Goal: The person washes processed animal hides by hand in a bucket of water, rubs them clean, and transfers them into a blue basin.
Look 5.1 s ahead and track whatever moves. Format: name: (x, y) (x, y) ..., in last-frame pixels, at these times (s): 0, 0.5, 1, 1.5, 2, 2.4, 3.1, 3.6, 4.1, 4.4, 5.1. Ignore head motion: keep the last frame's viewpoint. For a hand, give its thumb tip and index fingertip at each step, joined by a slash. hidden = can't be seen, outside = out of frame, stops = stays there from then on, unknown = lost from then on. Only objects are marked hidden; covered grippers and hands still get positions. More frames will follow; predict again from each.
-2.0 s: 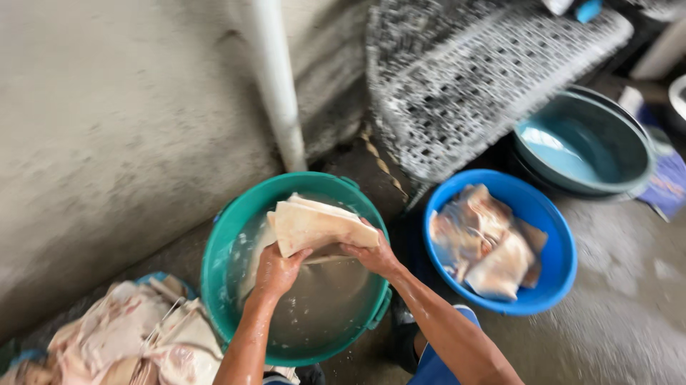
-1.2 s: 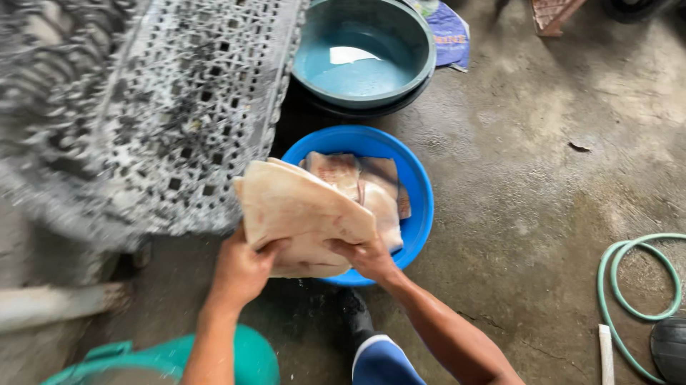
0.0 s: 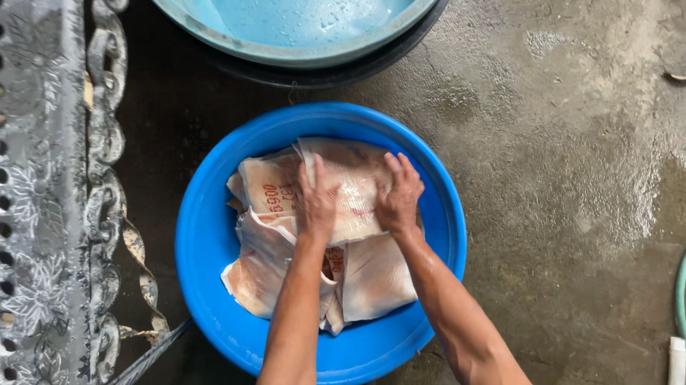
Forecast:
stack of flat pale hide sheets: (348, 187) (357, 205) stops
left hand: (335, 188)/(311, 159) (357, 220)/(336, 188) outside unknown
right hand: (372, 185)/(381, 164) (360, 205)/(360, 184) outside/(214, 372) unknown

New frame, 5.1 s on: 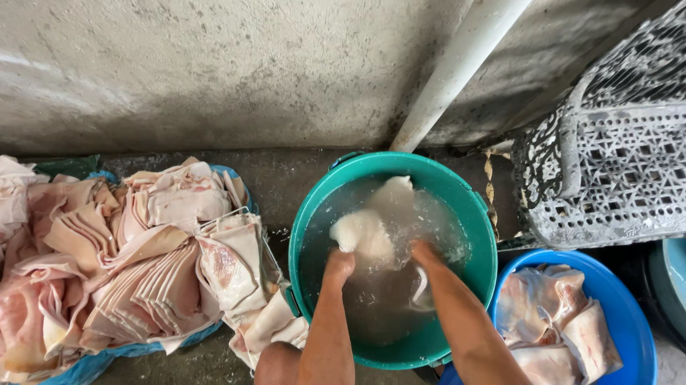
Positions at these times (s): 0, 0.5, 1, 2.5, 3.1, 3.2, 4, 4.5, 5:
bunch of folded pale hide pieces: (362, 235) (364, 244) (360, 235) (350, 225) (357, 244) (370, 243) (370, 249) (360, 241) (347, 237)
left hand: (349, 250)/(351, 251) (343, 234)/(365, 235) (343, 236)/(354, 239) (357, 240)/(352, 235) (347, 241)/(350, 243) (352, 235)/(363, 234) (361, 252)/(361, 251) (339, 239)/(353, 235) (347, 236)/(359, 243)
right hand: (404, 230)/(414, 223) (357, 253)/(358, 232) (351, 258)/(346, 245) (352, 245)/(361, 231) (368, 237)/(370, 232) (371, 235)/(377, 222) (400, 219)/(407, 206) (346, 255)/(346, 238) (360, 265)/(358, 240)

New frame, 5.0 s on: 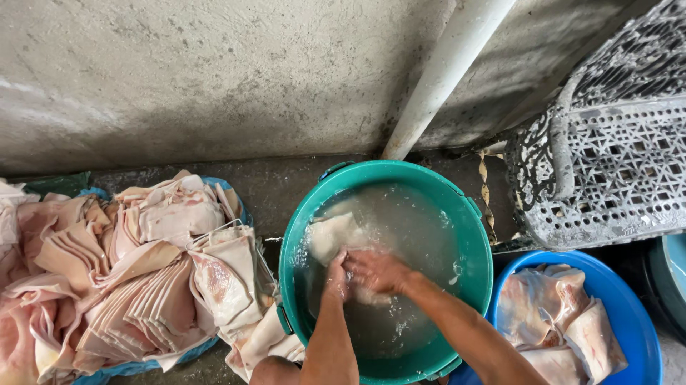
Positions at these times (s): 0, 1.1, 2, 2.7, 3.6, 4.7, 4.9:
bunch of folded pale hide pieces: (343, 246) (364, 253) (359, 270) (372, 215) (382, 205) (447, 222) (437, 225)
left hand: (343, 245)/(355, 252) (349, 244)/(362, 244) (354, 260)/(359, 259) (372, 236)/(369, 213) (373, 227)/(365, 193) (429, 235)/(432, 205) (416, 243)/(417, 214)
right hand: (357, 273)/(354, 248) (370, 243)/(380, 220) (360, 260)/(360, 241) (394, 237)/(402, 203) (403, 232)/(405, 208) (463, 271)/(480, 237) (464, 277)/(474, 248)

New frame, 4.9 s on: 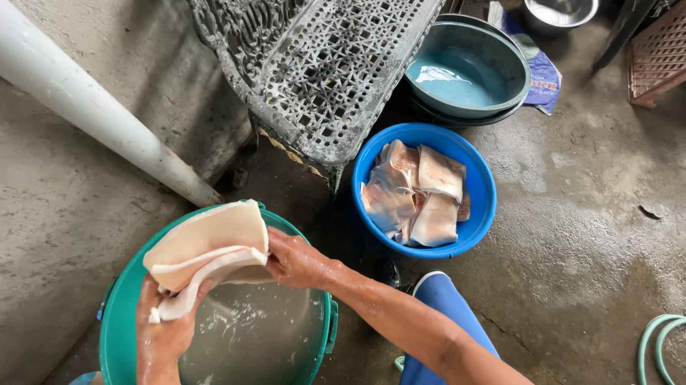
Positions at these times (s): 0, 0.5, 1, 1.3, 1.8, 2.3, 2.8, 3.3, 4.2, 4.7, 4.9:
bunch of folded pale hide pieces: (209, 255) (225, 252) (257, 233) (312, 192) (394, 143) (382, 155) (379, 158) (388, 170) stops
left hand: (206, 283)/(184, 265) (214, 275)/(199, 254) (244, 250)/(234, 225) (297, 207)/(285, 185) (385, 145)/(379, 136) (378, 155)/(369, 149) (379, 175)/(375, 158) (384, 181)/(380, 161) (231, 265)/(203, 237) (215, 345)/(169, 346) (212, 342)/(167, 345)
right hand: (267, 263)/(246, 241) (274, 262)/(249, 244) (304, 241)/(283, 219) (346, 212)/(335, 187) (406, 160)/(408, 144) (391, 168)/(391, 157) (385, 171)/(387, 158) (385, 170)/(393, 156) (248, 253)/(237, 207) (230, 324)/(223, 308) (229, 316)/(225, 304)

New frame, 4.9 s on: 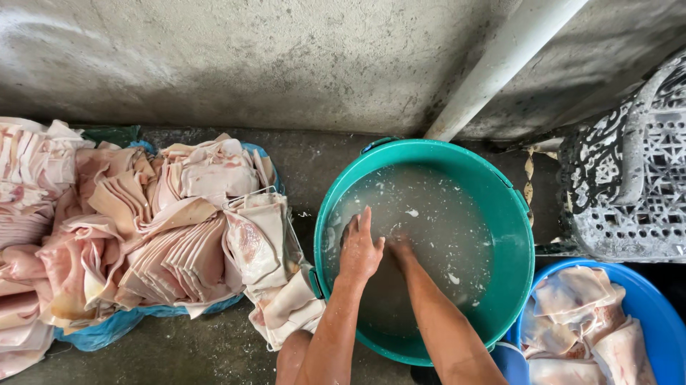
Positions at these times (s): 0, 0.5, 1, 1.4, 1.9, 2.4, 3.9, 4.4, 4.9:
wet pale hide pieces: hidden (389, 213) (388, 238) (361, 243) (352, 240) (373, 232) (389, 234) stops
left hand: (382, 242)/(364, 209) (371, 212)/(400, 214) (375, 229)/(390, 229) (361, 230)/(381, 226) (355, 227)/(374, 222) (363, 213)/(382, 211) (363, 230)/(379, 228) (367, 235)/(377, 233) (363, 222)/(378, 224)
right hand: (380, 228)/(384, 218) (379, 246)/(379, 233) (408, 219)/(412, 222) (371, 248)/(367, 233) (365, 248)/(362, 234) (376, 238)/(379, 213) (421, 245)/(411, 236) (364, 256)/(357, 240) (380, 249)/(370, 231)

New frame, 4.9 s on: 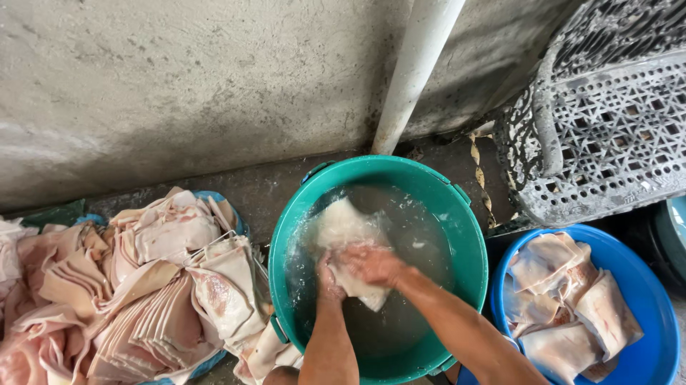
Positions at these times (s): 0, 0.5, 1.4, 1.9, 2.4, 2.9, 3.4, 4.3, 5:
wet pale hide pieces: (354, 248) (350, 250) (344, 276) (332, 267) (338, 262) (351, 249) (357, 261) (366, 249) (365, 277)
left hand: (329, 245)/(345, 244) (346, 252)/(352, 249) (331, 250)/(354, 246) (328, 250)/(353, 244) (325, 251)/(352, 244) (325, 250)/(344, 246) (318, 243)/(350, 246) (340, 248)/(342, 243) (343, 263)/(335, 253)
right hand: (351, 268)/(339, 253) (364, 247)/(368, 228) (343, 244)/(344, 227) (324, 281)/(320, 260) (317, 286)/(317, 264) (346, 267)/(348, 269) (358, 253)/(350, 243) (386, 234)/(376, 232) (375, 269)/(377, 258)

